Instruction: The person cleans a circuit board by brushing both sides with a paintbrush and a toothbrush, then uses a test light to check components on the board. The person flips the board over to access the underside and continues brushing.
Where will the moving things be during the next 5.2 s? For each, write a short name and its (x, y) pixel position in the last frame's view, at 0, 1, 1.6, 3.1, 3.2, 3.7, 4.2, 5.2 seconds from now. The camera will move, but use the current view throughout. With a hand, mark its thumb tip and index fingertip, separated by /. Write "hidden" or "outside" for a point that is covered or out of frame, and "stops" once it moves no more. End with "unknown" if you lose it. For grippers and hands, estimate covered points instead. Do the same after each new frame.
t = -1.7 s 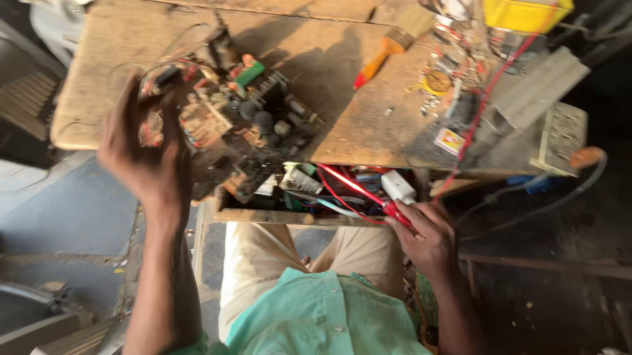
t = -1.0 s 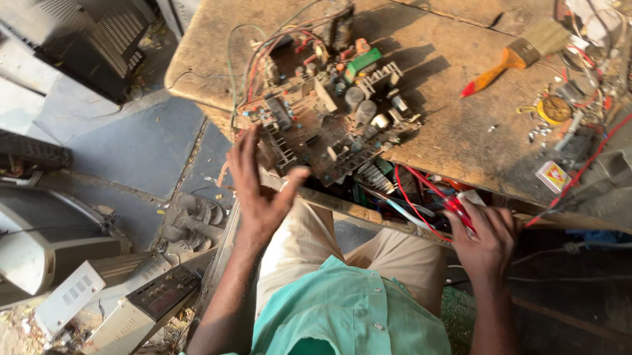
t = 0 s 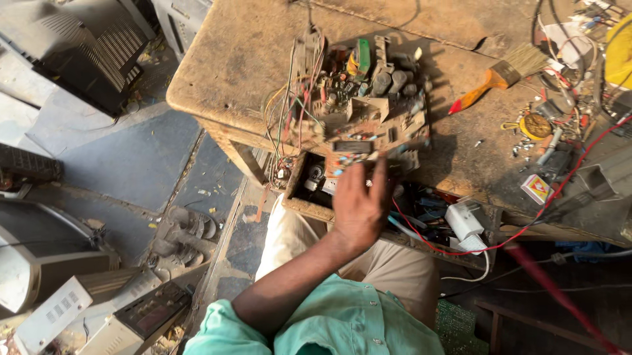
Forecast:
dusty circuit board with wires: (363, 106) (381, 95) (375, 95) stops
long red screwdriver: (553, 291) (433, 208) (424, 201) (418, 204) (420, 203) (425, 208) (431, 205) (435, 194)
left hand: (385, 186)/(382, 153) (385, 126)/(387, 79) (383, 121)/(380, 93) (381, 119)/(380, 89) (381, 118)/(380, 89) (380, 118)/(379, 87) (376, 110)/(380, 88) (371, 87)/(376, 87)
right hand: (551, 303)/(563, 286) (450, 269)/(462, 251) (441, 258)/(449, 239) (437, 259)/(441, 240) (438, 257)/(443, 237) (458, 250)/(440, 245) (464, 248)/(456, 231) (452, 244)/(474, 225)

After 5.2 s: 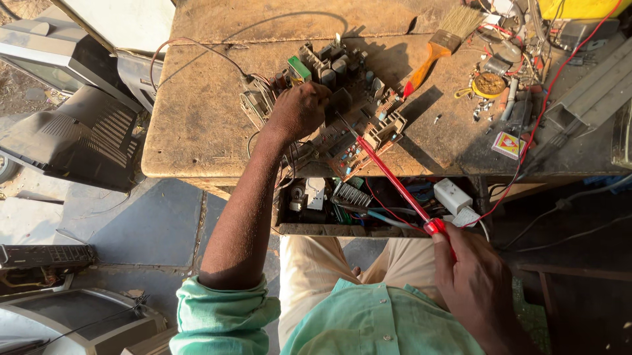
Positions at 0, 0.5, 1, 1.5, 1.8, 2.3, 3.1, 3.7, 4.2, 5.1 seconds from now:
dusty circuit board with wires: (328, 106) (326, 106) (327, 109) (325, 105) (328, 106) (329, 105) (330, 105) (325, 113) (325, 113) (314, 119)
long red screwdriver: (405, 192) (409, 196) (405, 194) (403, 190) (405, 192) (403, 193) (452, 195) (515, 201) (484, 189) (460, 209)
left hand: (322, 103)/(328, 101) (321, 101)/(322, 100) (326, 94)/(327, 102) (322, 91)/(328, 97) (326, 88)/(330, 95) (327, 90)/(327, 98) (328, 85)/(333, 90) (394, 65)/(410, 32) (265, 189)/(236, 173) (276, 179)/(250, 158)
right hand: (433, 238)/(448, 214) (430, 242)/(446, 215) (433, 242)/(451, 209) (430, 241)/(447, 209) (431, 243)/(451, 208) (426, 244)/(443, 209) (476, 264)/(500, 248) (511, 277)/(538, 270) (489, 269)/(507, 265) (475, 279)/(504, 267)

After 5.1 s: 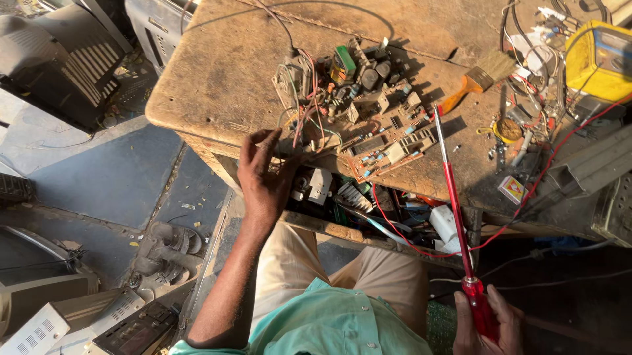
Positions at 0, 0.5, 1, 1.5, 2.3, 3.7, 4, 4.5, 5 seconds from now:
long red screwdriver: (460, 227) (452, 240) (439, 248) (437, 248) (455, 251) (470, 247) (461, 248) (454, 250) (452, 250)
left hand: (298, 158)/(279, 130) (315, 189)/(266, 149) (392, 169)/(396, 118) (398, 163)/(397, 120) (395, 158)/(395, 128) (389, 165)/(393, 126) (388, 171)/(395, 125) (393, 159)/(393, 127) (397, 157)/(392, 127)
right hand: (461, 294)/(491, 287) (465, 311)/(481, 298) (455, 309)/(471, 293) (454, 307)/(470, 291) (503, 303)/(481, 300) (499, 301)/(522, 281) (496, 300)/(506, 287) (487, 303)/(494, 291) (483, 305)/(488, 294)

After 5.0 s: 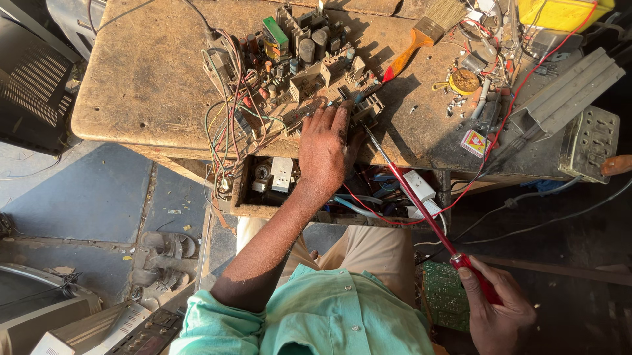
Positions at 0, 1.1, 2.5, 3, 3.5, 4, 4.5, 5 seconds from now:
long red screwdriver: (431, 219) (443, 214) (443, 219) (472, 205) (481, 211) (474, 209) (466, 212) (463, 215)
left hand: (359, 132)/(347, 100) (347, 138)/(369, 108) (359, 130)/(357, 122) (391, 113)/(410, 95) (328, 122)/(340, 115) (342, 136)/(345, 131) (350, 131)/(372, 127) (356, 130)/(371, 115)
right hand: (466, 270)/(471, 259) (477, 265)/(485, 242) (477, 274)/(489, 263) (497, 277)/(510, 275) (502, 279)/(513, 274) (497, 276)/(505, 273) (489, 279)/(497, 276) (485, 278)/(495, 277)

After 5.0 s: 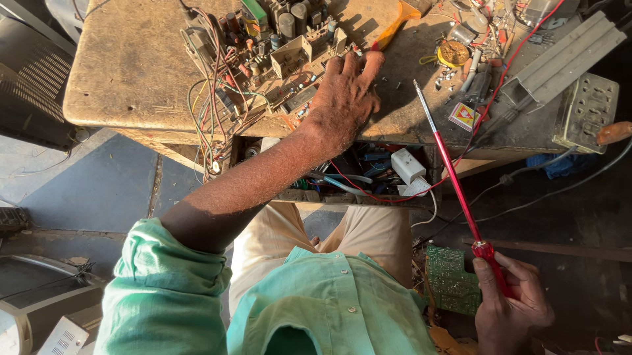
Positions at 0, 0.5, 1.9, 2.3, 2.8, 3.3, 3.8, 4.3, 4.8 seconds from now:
dusty circuit board with wires: (278, 55) (285, 55) (291, 69) (258, 68) (245, 84) (239, 86) (236, 87) (242, 89) (254, 96)
long red screwdriver: (460, 194) (461, 192) (458, 188) (447, 190) (441, 183) (442, 187) (436, 185) (428, 180) (435, 104)
left hand: (348, 112)/(363, 97) (354, 119)/(355, 100) (349, 122)/(325, 81) (330, 121)/(317, 88) (291, 134)/(288, 112) (284, 130)/(279, 118) (283, 137)/(286, 110) (287, 146)/(286, 123) (289, 165)/(280, 138)
right hand: (483, 257)/(493, 256) (483, 259)/(494, 254) (480, 255)/(494, 251) (476, 260)/(487, 255) (476, 251)/(490, 250) (480, 253)/(494, 253) (475, 250)/(488, 248) (469, 246)/(484, 242) (473, 166)/(486, 162)

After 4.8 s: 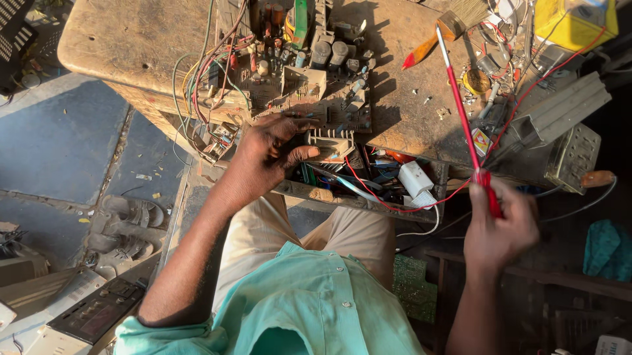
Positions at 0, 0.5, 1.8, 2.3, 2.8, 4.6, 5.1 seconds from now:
dusty circuit board with wires: (296, 79) (303, 86) (285, 46) (286, 12) outside (353, 87) (339, 97)
long red screwdriver: (465, 123) outside outside outside outside outside hidden
left hand: (317, 155)/(311, 127) (324, 176)/(313, 130) (287, 101)/outside outside outside (433, 66)/(429, 37) (337, 156)/(261, 104)
right hand: (476, 187)/(488, 184) (470, 43)/(479, 25) (379, 83)/(375, 55) (394, 53)/(401, 37) (332, 39)/(331, 4) (332, 190)/(331, 183) (379, 214)/(394, 197)

